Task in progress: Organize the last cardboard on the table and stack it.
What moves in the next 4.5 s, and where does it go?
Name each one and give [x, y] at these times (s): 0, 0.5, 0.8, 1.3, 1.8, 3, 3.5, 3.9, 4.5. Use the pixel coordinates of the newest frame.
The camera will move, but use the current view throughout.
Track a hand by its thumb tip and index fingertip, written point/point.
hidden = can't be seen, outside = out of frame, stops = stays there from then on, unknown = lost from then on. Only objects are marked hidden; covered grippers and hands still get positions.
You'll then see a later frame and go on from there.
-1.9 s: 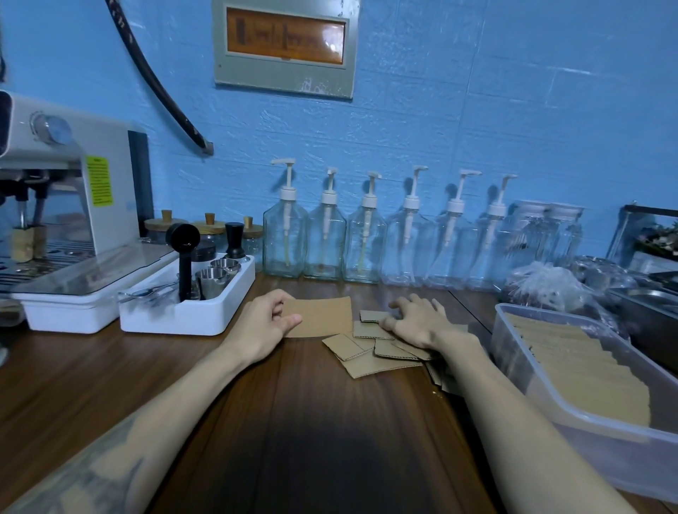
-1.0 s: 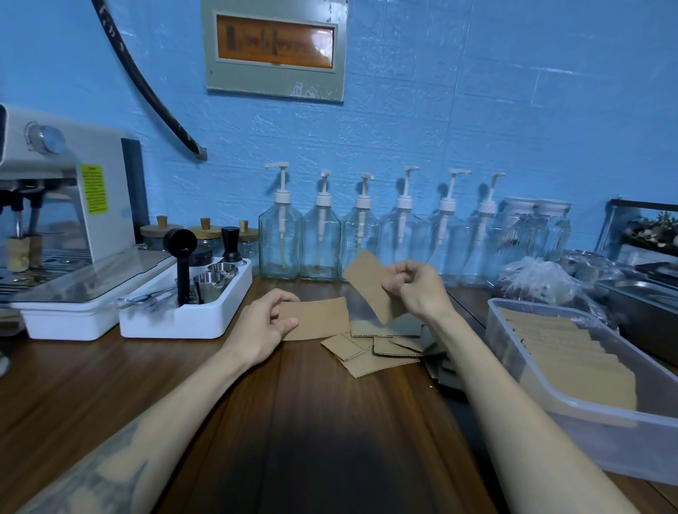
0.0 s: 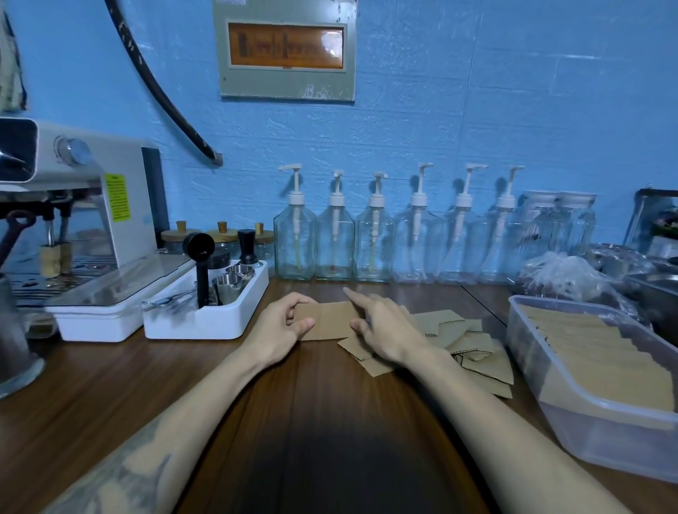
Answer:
stack of brown cardboard sleeves: [326, 320] [326, 319] [324, 321] [324, 320] [320, 322] [317, 316] [317, 317] [313, 315] [306, 317]
brown cardboard sleeve: [389, 327] [389, 327] [388, 324] [391, 301] [368, 289] hidden hidden hidden hidden
brown cardboard sleeve: [358, 346] [358, 346] [358, 346] [358, 346] [358, 346] [358, 346] [358, 346] [357, 342] [350, 319]
left hand: [311, 322]/[317, 310] [307, 320]/[311, 308] [304, 320]/[308, 309] [306, 321]/[309, 309] [312, 332]/[312, 311] [300, 318]/[304, 303] [299, 317]/[304, 303] [296, 316]/[300, 302] [301, 336]/[308, 304]
right hand: [354, 317]/[346, 283] [388, 326]/[397, 306] [385, 333]/[390, 304] [393, 288]/[391, 282] [387, 299]/[387, 253] [378, 325]/[371, 298] [371, 349]/[357, 316] [353, 354]/[349, 322] [361, 309]/[344, 295]

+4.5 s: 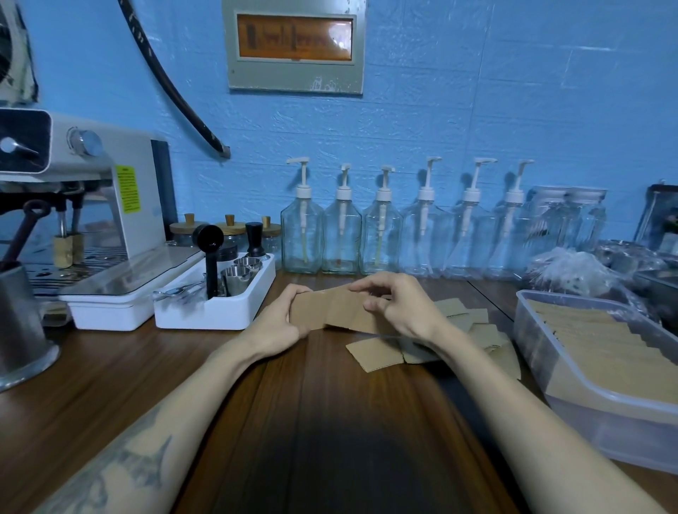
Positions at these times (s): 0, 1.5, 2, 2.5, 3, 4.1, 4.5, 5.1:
stack of brown cardboard sleeves: [314, 309] [332, 313] [329, 311] [318, 311] [310, 314] [336, 315] stops
brown cardboard sleeve: [383, 353] [383, 353] [374, 356] [362, 323] [348, 305] hidden hidden hidden
left hand: [308, 328]/[315, 296] [315, 313]/[319, 298] [314, 313]/[316, 298] [314, 315]/[318, 297] [329, 332]/[323, 297] [320, 316]/[324, 299] stops
right hand: [368, 301]/[351, 288] [378, 309]/[371, 284] [371, 369]/[363, 337] [350, 308]/[345, 302] [367, 308]/[367, 285] [410, 298]/[407, 289] [404, 317]/[412, 300] [402, 305]/[394, 298]

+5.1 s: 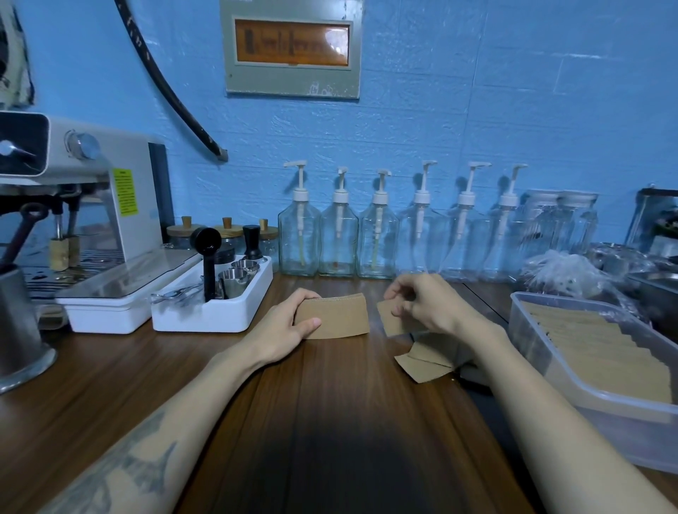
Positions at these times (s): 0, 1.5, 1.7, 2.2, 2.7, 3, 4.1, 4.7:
brown cardboard sleeve: [436, 350] [436, 350] [436, 350] [436, 350] [421, 350] [422, 350] [354, 321] hidden
left hand: [319, 318]/[323, 302] [323, 318]/[330, 293] [321, 319]/[329, 299] [318, 317]/[325, 299] [319, 318]/[324, 300] [319, 318]/[325, 299] [324, 299]/[325, 298] [327, 317]/[329, 298]
right hand: [399, 308]/[391, 301] [347, 334]/[339, 283] [350, 330]/[349, 280] [396, 334]/[410, 306] [384, 334]/[391, 299] [388, 344]/[399, 307] [381, 302]/[382, 271] [356, 316]/[352, 283]

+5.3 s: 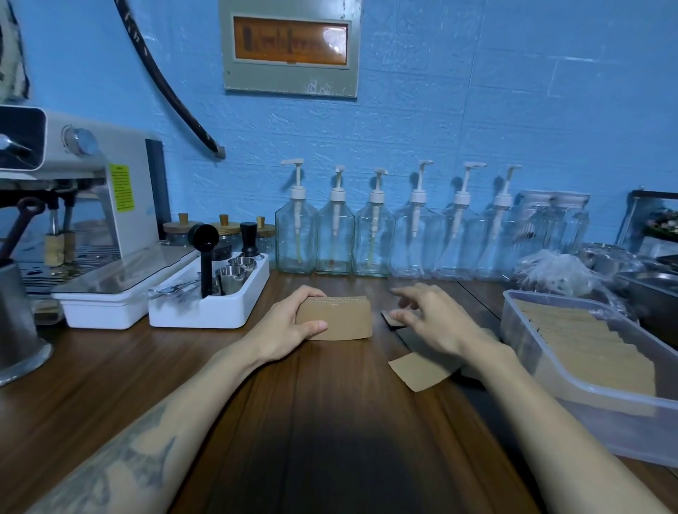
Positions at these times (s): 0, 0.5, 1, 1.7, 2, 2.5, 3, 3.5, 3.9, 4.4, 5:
stack of brown cardboard sleeves: [336, 318] [339, 318] [339, 314] [335, 313] [323, 311] [333, 315] [340, 317] [351, 323] [350, 325] [337, 317] [345, 322]
brown cardboard sleeve: [400, 318] [403, 317] [403, 315] [382, 276] [359, 306] hidden hidden hidden hidden hidden hidden
brown cardboard sleeve: [424, 369] [424, 369] [424, 369] [424, 369] [424, 369] [424, 369] [424, 369] [425, 386] [430, 386] [385, 337] hidden
left hand: [326, 323]/[327, 300] [329, 323]/[330, 300] [329, 318]/[330, 296] [323, 309]/[324, 296] [332, 301]/[328, 293] [325, 318]/[328, 295] [329, 317]/[333, 296] [336, 324]/[340, 303] [334, 327]/[338, 304] [326, 308]/[331, 299] [335, 330]/[340, 292]
right hand: [391, 307]/[391, 283] [401, 312]/[412, 296] [397, 318]/[412, 297] [389, 284]/[405, 237] [373, 303]/[375, 285] [356, 316]/[351, 273] [363, 321]/[357, 281] [407, 363]/[420, 323] [410, 372]/[421, 318] [410, 312]/[394, 301] [380, 315]/[368, 279]

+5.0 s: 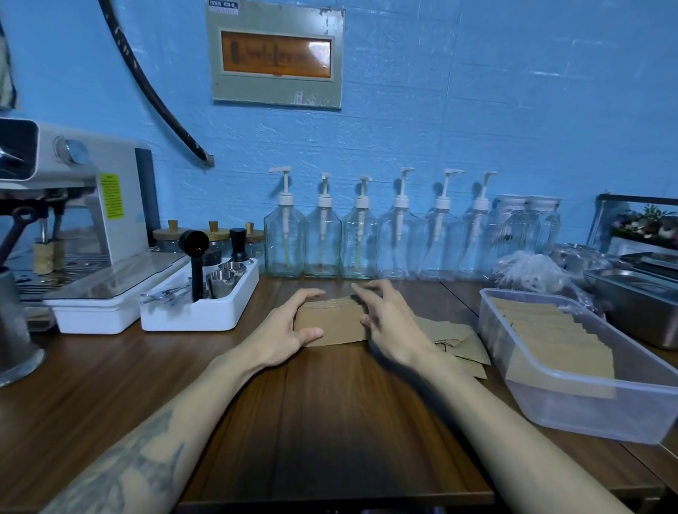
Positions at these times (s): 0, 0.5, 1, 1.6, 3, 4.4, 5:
brown cardboard sleeve: hidden hidden hidden [402, 337] [351, 326] hidden hidden
brown cardboard sleeve: hidden hidden hidden hidden hidden [409, 321] [402, 307]
right hand: [365, 314]/[354, 281] [368, 317]/[353, 302] [370, 321]/[367, 287] [396, 337]/[395, 322] [373, 328]/[372, 323] [407, 322]/[419, 306] [402, 322]/[407, 288]

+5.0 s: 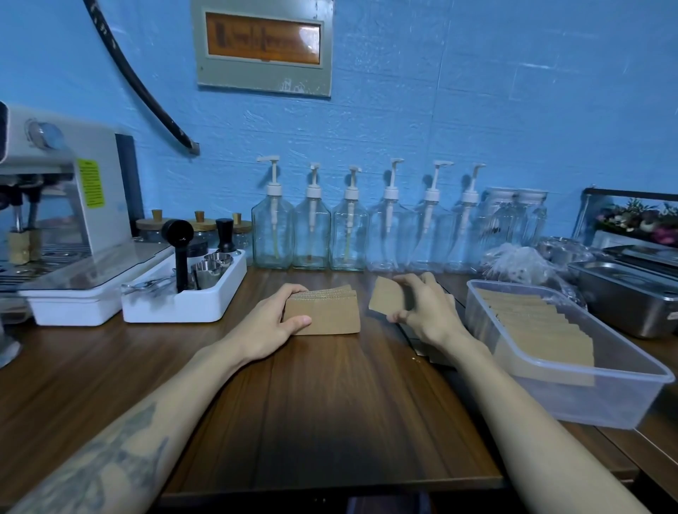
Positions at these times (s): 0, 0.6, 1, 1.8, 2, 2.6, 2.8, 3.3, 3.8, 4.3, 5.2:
brown cardboard sleeve: [390, 298] [363, 302] hidden hidden hidden hidden hidden hidden hidden hidden hidden
brown cardboard sleeve: hidden hidden [451, 333] [451, 333] [451, 333] [451, 333] [451, 333] [436, 330] [421, 327] [415, 324] [373, 306]
left hand: [309, 316]/[310, 292] [310, 315]/[314, 276] [316, 310]/[315, 281] [315, 311]/[308, 283] [318, 316]/[309, 286] [318, 321]/[313, 296] [320, 322]/[316, 297] [311, 321]/[309, 297] [311, 321]/[312, 296] stops
right hand: [390, 313]/[395, 279] [377, 306]/[392, 255] [350, 316]/[356, 316] [349, 310]/[351, 277] [341, 323]/[351, 279] [335, 322]/[338, 291] [337, 323]/[340, 295] [388, 306]/[395, 290] [419, 320]/[425, 327] [413, 322]/[418, 321] [392, 284]/[399, 272]

